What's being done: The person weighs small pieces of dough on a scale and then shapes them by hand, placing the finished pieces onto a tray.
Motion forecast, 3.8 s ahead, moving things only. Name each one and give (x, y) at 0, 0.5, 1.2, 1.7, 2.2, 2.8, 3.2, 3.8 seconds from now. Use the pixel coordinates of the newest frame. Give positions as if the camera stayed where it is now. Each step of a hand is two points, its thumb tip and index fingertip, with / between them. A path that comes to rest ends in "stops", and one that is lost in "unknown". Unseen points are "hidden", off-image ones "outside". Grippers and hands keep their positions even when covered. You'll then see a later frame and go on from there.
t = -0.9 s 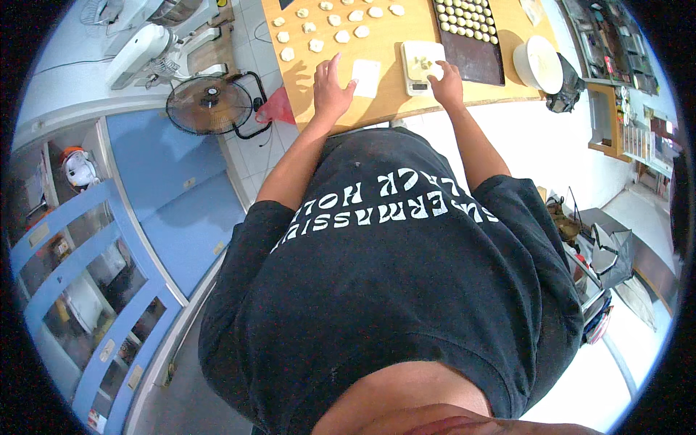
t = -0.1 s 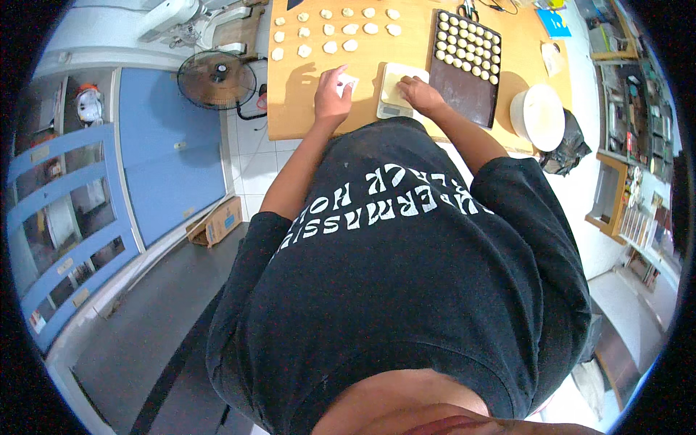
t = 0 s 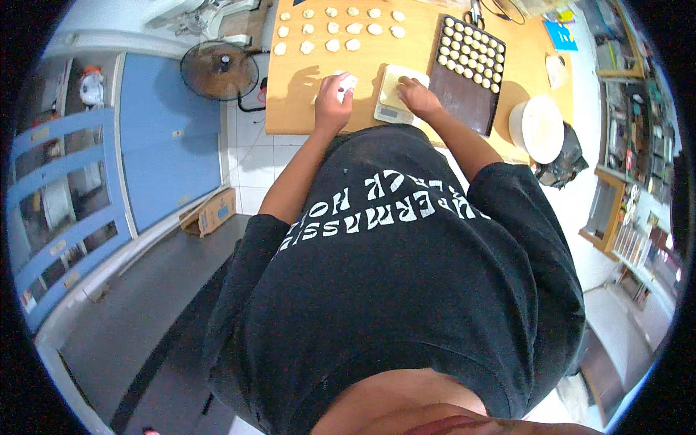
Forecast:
small pale dough piece: (399, 89) (408, 75) (379, 84) (311, 70) (276, 69) (249, 65) (255, 69) (262, 68)
left hand: (350, 91)/(347, 73) (356, 101)/(350, 87) (373, 87)/(373, 75) (299, 70)/(307, 64) (271, 74)/(269, 60) (247, 70)/(246, 56) (246, 75)/(238, 57) (261, 71)/(247, 51)
right hand: (403, 97)/(398, 90) (413, 73)/(412, 66) (390, 82)/(382, 73) (317, 76)/(318, 67) (281, 72)/(287, 64) (254, 74)/(251, 65) (264, 70)/(266, 69) (265, 72)/(270, 72)

